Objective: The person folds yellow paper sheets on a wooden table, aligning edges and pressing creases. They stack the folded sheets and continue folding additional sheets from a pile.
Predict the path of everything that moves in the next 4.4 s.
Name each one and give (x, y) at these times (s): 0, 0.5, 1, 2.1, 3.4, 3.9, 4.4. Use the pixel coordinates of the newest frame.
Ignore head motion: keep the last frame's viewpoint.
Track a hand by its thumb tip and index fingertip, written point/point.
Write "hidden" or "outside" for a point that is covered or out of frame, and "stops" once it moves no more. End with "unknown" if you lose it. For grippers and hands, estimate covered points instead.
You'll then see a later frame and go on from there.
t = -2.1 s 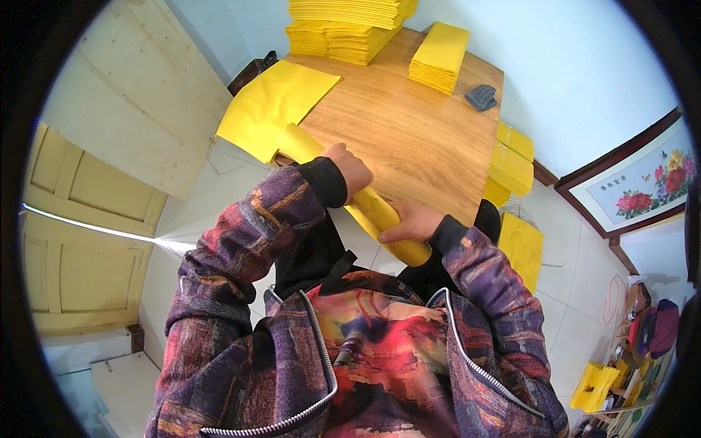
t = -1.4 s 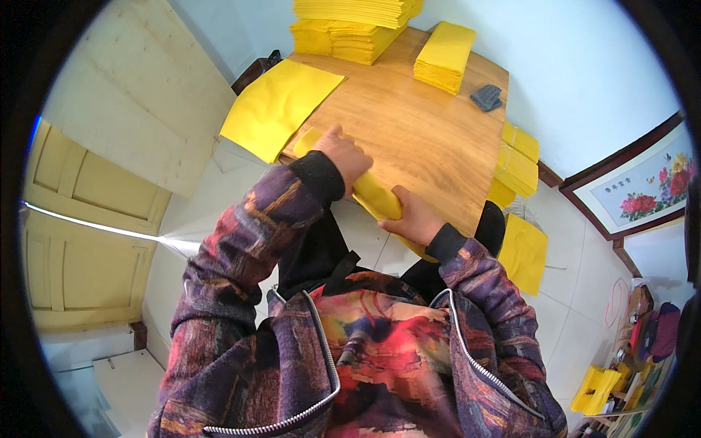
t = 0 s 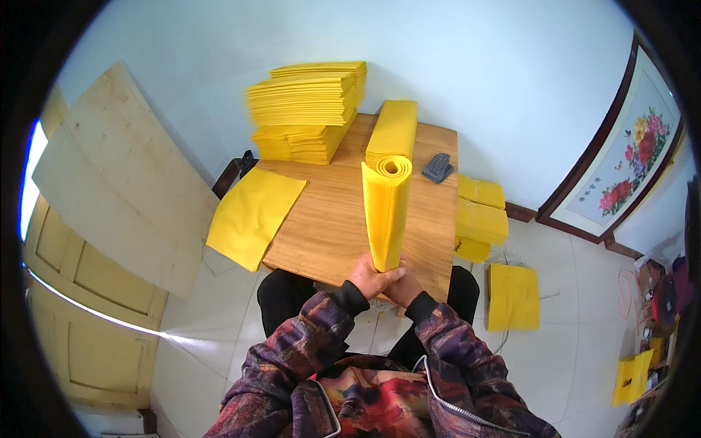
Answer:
yellow paper sheets: (386, 235) (372, 260) (346, 272) (344, 288) stops
left hand: (403, 272)/(404, 259) (390, 284)/(396, 258) (342, 255)/(353, 244) (328, 250)/(333, 251) stops
right hand: (370, 279)/(370, 261) (371, 338)/(360, 318) (369, 332)/(362, 317) (375, 346)/(370, 335) (382, 344)/(379, 337) (377, 310)/(366, 321) (380, 305)/(364, 319)

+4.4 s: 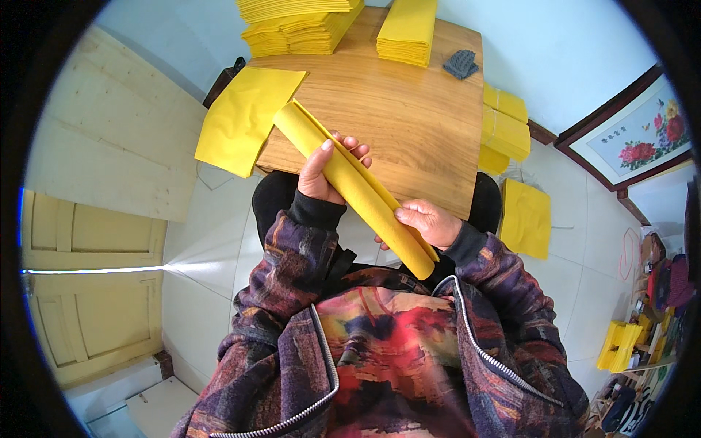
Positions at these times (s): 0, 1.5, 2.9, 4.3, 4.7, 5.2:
yellow paper sheets: (358, 188) (386, 133) (393, 122) (391, 125) (391, 127) (393, 134)
left hand: (327, 144)/(336, 139) (368, 189)/(365, 168) (356, 194)/(366, 166) (375, 207)/(388, 174) (323, 203)/(325, 154) (309, 187)/(324, 160)
right hand: (396, 210)/(376, 226) (422, 96)/(420, 95) (373, 163)/(377, 150) (422, 174)/(429, 148) (442, 182)/(450, 162) (446, 204)/(454, 182)

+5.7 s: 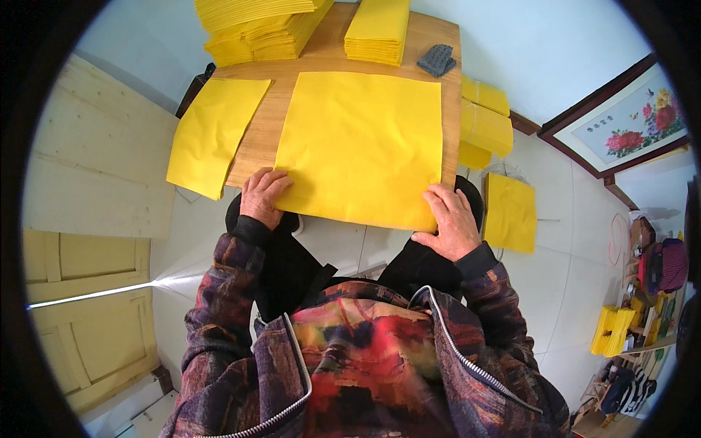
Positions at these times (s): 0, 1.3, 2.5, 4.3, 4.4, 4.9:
left hand: (279, 200)/(290, 181) (278, 196)/(287, 176) (282, 150)/(274, 162) (283, 148)/(277, 155) stops
right hand: (420, 235)/(429, 194) (434, 228)/(428, 205) (439, 171)/(446, 177) (437, 163)/(446, 170) stops

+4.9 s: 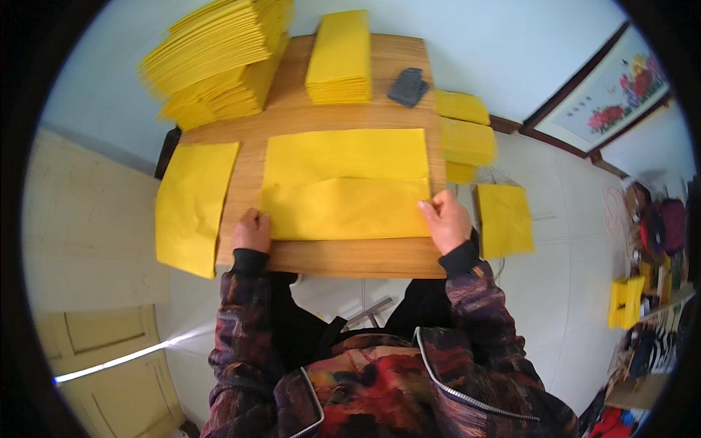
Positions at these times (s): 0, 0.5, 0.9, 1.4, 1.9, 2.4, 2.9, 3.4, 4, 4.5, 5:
left hand: (267, 212)/(261, 219) (267, 212)/(262, 218) (264, 213)/(258, 220) (263, 212)/(257, 219) (268, 212)/(263, 218) (284, 213)/(276, 196) (317, 216)/(299, 187) (298, 218)/(281, 190) (298, 217)/(282, 189) (300, 218)/(283, 190) (288, 218)/(268, 190)
right hand: (425, 203)/(437, 207) (428, 206)/(438, 210) (425, 205)/(436, 208) (424, 208)/(433, 207) (426, 211)/(417, 190) (405, 225)/(416, 190) (404, 225)/(417, 190) (303, 237)/(308, 203) (391, 223)/(417, 188) (358, 219)/(371, 181) (400, 226)/(408, 194)

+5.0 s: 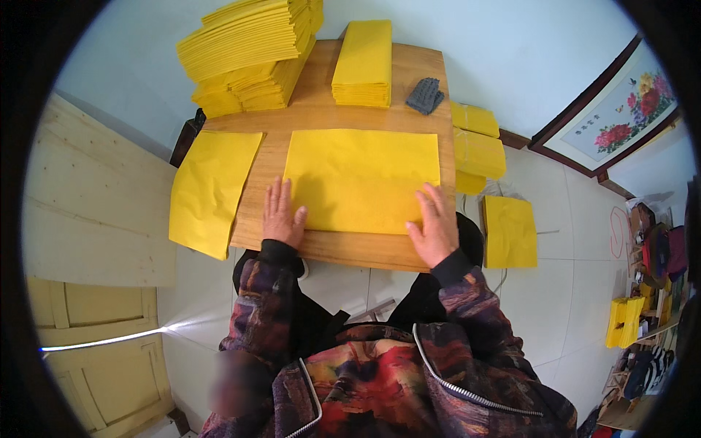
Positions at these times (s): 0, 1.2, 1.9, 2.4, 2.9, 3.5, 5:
left hand: (304, 210)/(287, 181) (315, 205)/(312, 180) (314, 201)/(309, 186) (316, 201)/(310, 186) (315, 198)/(313, 183) (314, 197)/(311, 181) (317, 211)/(301, 185)
right hand: (410, 224)/(420, 194) (420, 213)/(427, 183) (421, 206)/(428, 191) (419, 202)/(426, 192) (425, 197)/(429, 192) (382, 215)/(387, 192) (385, 217)/(403, 182)

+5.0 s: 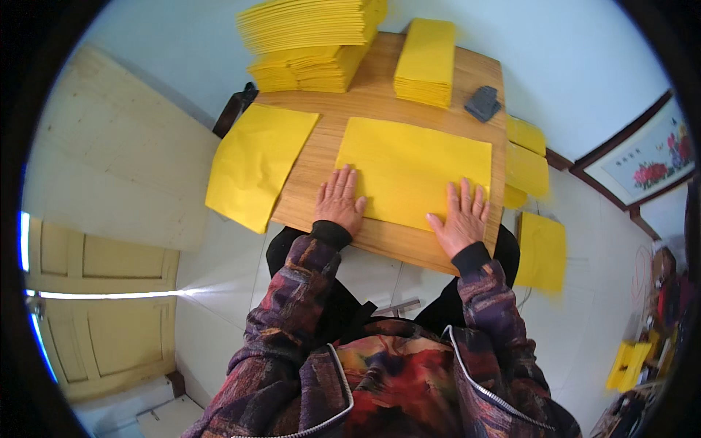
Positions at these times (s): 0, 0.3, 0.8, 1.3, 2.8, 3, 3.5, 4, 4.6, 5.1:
yellow paper sheets: (412, 173) (417, 174) (415, 174) (404, 196) (404, 209) (404, 213) stops
left hand: (363, 199)/(351, 171) (357, 199)/(347, 171) (358, 196)/(347, 169) (368, 249)/(356, 228) (394, 197)/(393, 176) (402, 179)/(400, 154) (357, 165)/(349, 139) (337, 245)/(355, 207) (328, 240)/(342, 225) (328, 228)/(332, 221)
right hand: (430, 216)/(452, 184) (363, 207)/(377, 177) (465, 228)/(488, 202) (427, 247)/(437, 225) (409, 199)/(415, 173) (403, 189)/(418, 163) (474, 227)/(499, 202) (458, 278)/(461, 246) (469, 268)/(469, 251) (468, 270)/(469, 252)

